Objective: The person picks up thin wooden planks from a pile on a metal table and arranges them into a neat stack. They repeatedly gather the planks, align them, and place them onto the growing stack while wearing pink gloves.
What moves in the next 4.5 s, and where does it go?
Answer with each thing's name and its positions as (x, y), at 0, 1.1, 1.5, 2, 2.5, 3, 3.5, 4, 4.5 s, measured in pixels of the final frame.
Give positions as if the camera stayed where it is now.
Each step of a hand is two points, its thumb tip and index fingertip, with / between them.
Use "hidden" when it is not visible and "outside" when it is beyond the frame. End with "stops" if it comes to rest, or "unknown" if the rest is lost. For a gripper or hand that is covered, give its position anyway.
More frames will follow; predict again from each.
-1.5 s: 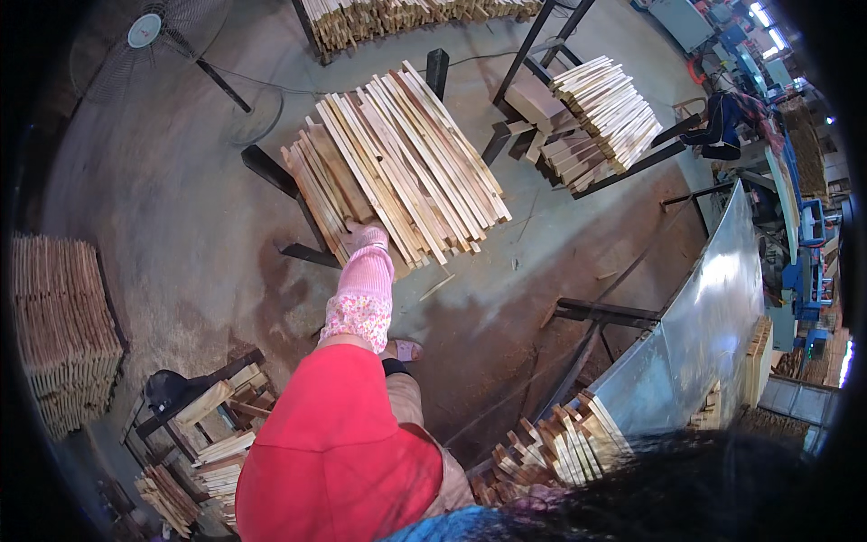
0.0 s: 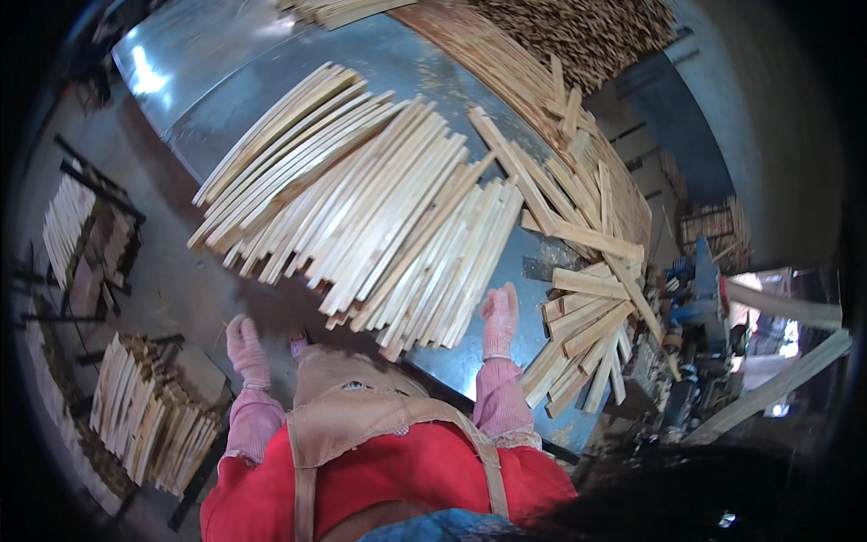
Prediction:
bundle of thin planks: (366, 203) (366, 203) (366, 203) (362, 174) (395, 172) (606, 106) (508, 104) (513, 102) (515, 96)
long pale plank: hidden hidden hidden hidden hidden hidden hidden (459, 70) (500, 110)
left hand: (247, 321)/(243, 316) (386, 243)/(391, 204) (375, 241)/(380, 207) (341, 166)/(309, 146) (402, 157)/(382, 131) (577, 86)/(577, 71) (470, 92)/(478, 85) (457, 94)/(453, 84) (483, 171)/(478, 164)
right hand: (498, 291)/(505, 284) (464, 261)/(484, 252) (441, 261)/(462, 255) (452, 241)/(476, 232) (427, 180)/(447, 176) (590, 117)/(594, 115) (507, 131)/(520, 126) (504, 133)/(510, 133) (517, 142)/(506, 132)

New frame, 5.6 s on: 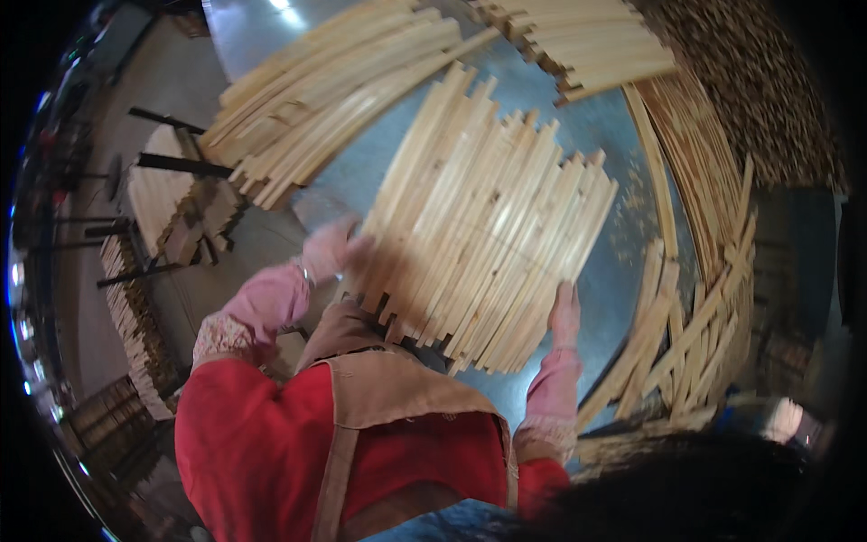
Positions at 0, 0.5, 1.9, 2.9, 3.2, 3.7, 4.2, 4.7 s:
wide batch of thin planks: (481, 230) (485, 235) (439, 241) (435, 241) (424, 229) stops
short wooden plank: hidden hidden hidden hidden (476, 289) (472, 284) (589, 276) (732, 244)
left hand: (370, 239)/(361, 221) (421, 171)/(416, 151) (329, 214)/(346, 189) (368, 273)/(374, 249) (407, 314)/(402, 277) (413, 303)/(409, 285) (477, 362)/(489, 345) (437, 302)/(452, 286)
right hand: (568, 281)/(564, 274) (560, 276)/(568, 268) (468, 341)/(490, 330) (473, 314)/(484, 307) (532, 224)/(552, 210) (550, 202)/(559, 191) (555, 316)/(550, 303) (581, 321)/(614, 319)

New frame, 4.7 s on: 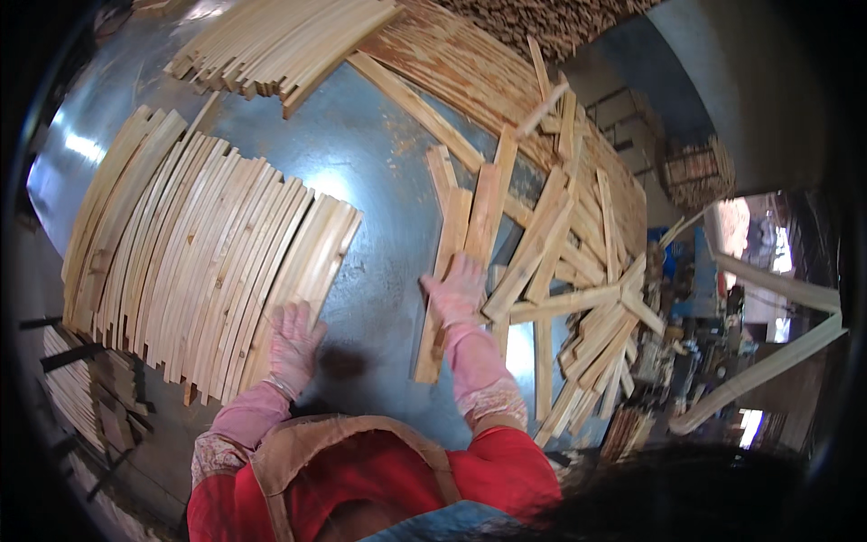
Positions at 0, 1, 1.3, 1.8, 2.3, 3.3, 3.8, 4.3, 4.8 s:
orange-brown plank: (444, 285) (380, 296) (351, 294) (369, 250) (384, 287) (439, 217) (402, 270) (327, 286) (335, 278)
tan wooden plank: (444, 190) (444, 190) (409, 287) (428, 239) (428, 239) (428, 239) (428, 239) (428, 239) (417, 220)
pale knotted plank: hidden (583, 313) (583, 313) (583, 313) (583, 313) (495, 184) (430, 268) (344, 268) (346, 285)
left hand: (298, 339)/(300, 316) (364, 349)/(361, 333) (334, 352)/(324, 331) (331, 352)/(323, 326) (353, 355)/(344, 337) (418, 271)/(407, 241) (391, 347)/(387, 317) (333, 350)/(329, 321) (315, 372)/(308, 341)
right hand: (430, 271)/(462, 249) (392, 356)/(422, 335) (397, 348)/(429, 326) (343, 321)/(350, 309) (368, 344)/(364, 322) (510, 218)/(525, 193) (401, 280)/(416, 268) (314, 345)/(315, 317) (409, 251)/(438, 224)

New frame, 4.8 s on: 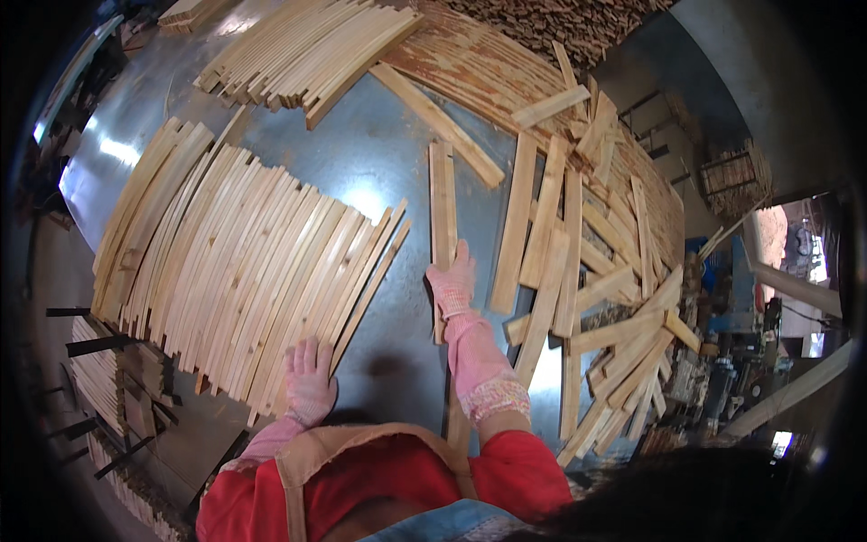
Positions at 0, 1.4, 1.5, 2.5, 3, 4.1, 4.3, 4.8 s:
tan wooden plank: (443, 233) (541, 410) (552, 421) (562, 485) (556, 487) hidden hidden hidden
light wooden plank: (458, 413) (458, 413) (458, 413) (449, 396) (413, 355) (368, 262) (378, 263) (379, 262)
pinkish wooden plank: (542, 309) (542, 309) (542, 309) (542, 309) (542, 309) (542, 309) (542, 309) (438, 322)
left hand: (333, 378)/(327, 346) (403, 391)/(399, 358) (416, 392)/(411, 358) (461, 361)/(450, 326) (423, 342)/(405, 304) (348, 305)/(355, 271) (362, 309)/(368, 276) (395, 321)/(395, 302)
right hand: (436, 264)/(467, 238) (506, 427)/(524, 424) (520, 434)/(531, 432) (544, 484)/(535, 482) (532, 482)/(530, 484) (569, 459)/(582, 455) (472, 390)/(508, 371) (415, 329)/(461, 313)

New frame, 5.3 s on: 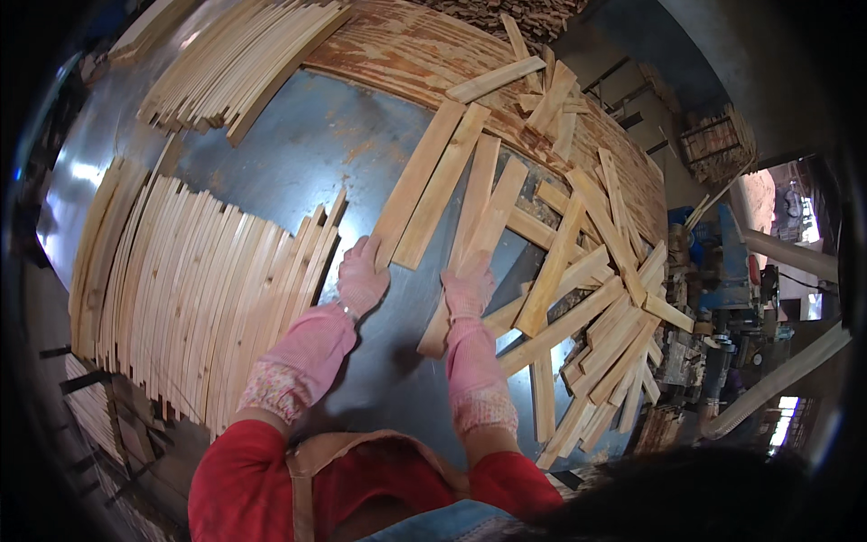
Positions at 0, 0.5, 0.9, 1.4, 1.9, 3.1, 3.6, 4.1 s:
long pale plank: (417, 183) (432, 160) (388, 293) (331, 267) (325, 297) (308, 301) stops
pinkish wooden plank: (474, 255) (480, 269) (417, 302) (303, 335) (302, 302) hidden hidden hidden
brownish wooden plank: (474, 203) (497, 251) (429, 304) (313, 343) (311, 303) hidden hidden hidden
pale wooden plank: (442, 186) (454, 166) (396, 301) (329, 291) (339, 313) hidden hidden hidden
yellowish plank: (551, 264) (551, 264) (551, 264) (551, 264) (551, 264) (559, 256) (398, 313) (336, 327)
light wooden plank: (539, 295) (539, 295) (539, 295) (539, 295) (539, 295) (539, 295) (497, 314) (348, 330)
left hand: (383, 271)/(374, 240) (420, 252)/(404, 208) (350, 376)/(359, 342) (292, 373)/(303, 334) (311, 427)/(294, 392) (318, 386)/(306, 356) (362, 390)/(350, 369) (325, 405)/(305, 374)
right hand: (446, 275)/(488, 256) (482, 288)/(465, 272) (391, 330)/(407, 309) (301, 376)/(308, 345) (310, 362)/(327, 340) (521, 261)/(548, 258) (475, 320)/(509, 307) (346, 388)/(354, 362)

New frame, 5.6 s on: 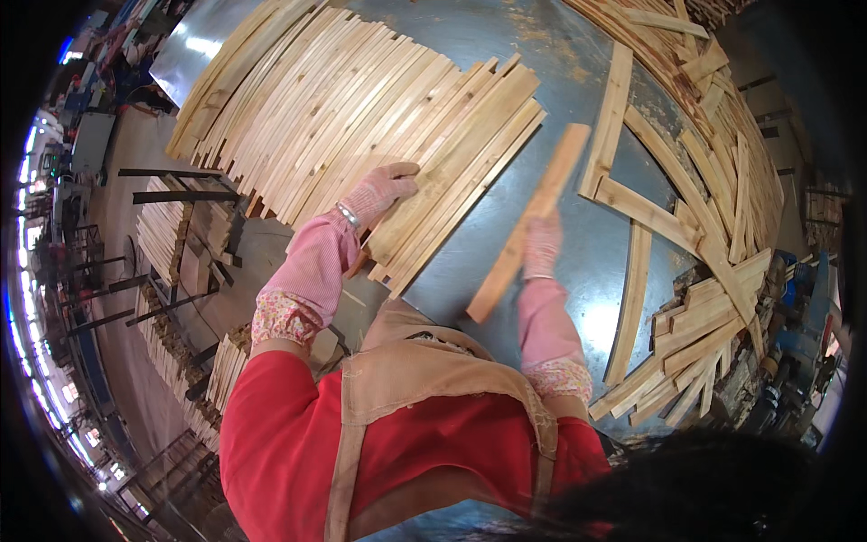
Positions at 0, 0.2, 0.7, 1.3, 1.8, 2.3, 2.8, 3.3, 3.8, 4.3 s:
tan wooden plank: (528, 224) (468, 212) (484, 197) (484, 197) (484, 197) hidden hidden hidden hidden hidden
pale knotted plank: (606, 119) (606, 119) (612, 119) (570, 192) (553, 186) (501, 197) (501, 197) hidden hidden hidden
light wooden plank: (648, 214) (648, 214) (648, 214) (635, 253) (567, 191) (507, 203) (507, 203) hidden hidden hidden
tan wooden plank: hidden hidden (691, 281) (691, 281) (698, 277) (620, 256) (515, 198) stops
brownish wooden plank: (631, 301) (631, 301) (631, 301) (631, 301) (631, 301) (631, 301) (593, 270) (692, 319) hidden hidden
rough-edged brown plank: hidden hidden hidden hidden hidden hidden hidden (644, 378) (632, 276) (665, 236)
left hand: (415, 188)/(416, 172) (418, 188)/(420, 174) (448, 205)/(451, 186) (545, 237)/(529, 207) (482, 256)/(483, 222) (530, 276)/(518, 241) (464, 246)/(451, 204) (449, 245)/(441, 211) (445, 243)/(441, 207) (454, 246)/(449, 212)
right hand: (530, 218)/(543, 203) (470, 209)/(493, 191) (579, 168)/(613, 159) (596, 242)/(624, 260) (649, 267)/(652, 268) (581, 271)/(575, 268) (578, 275)/(591, 257) (610, 274)/(631, 275) (598, 325)/(604, 322) (618, 269)/(612, 263)

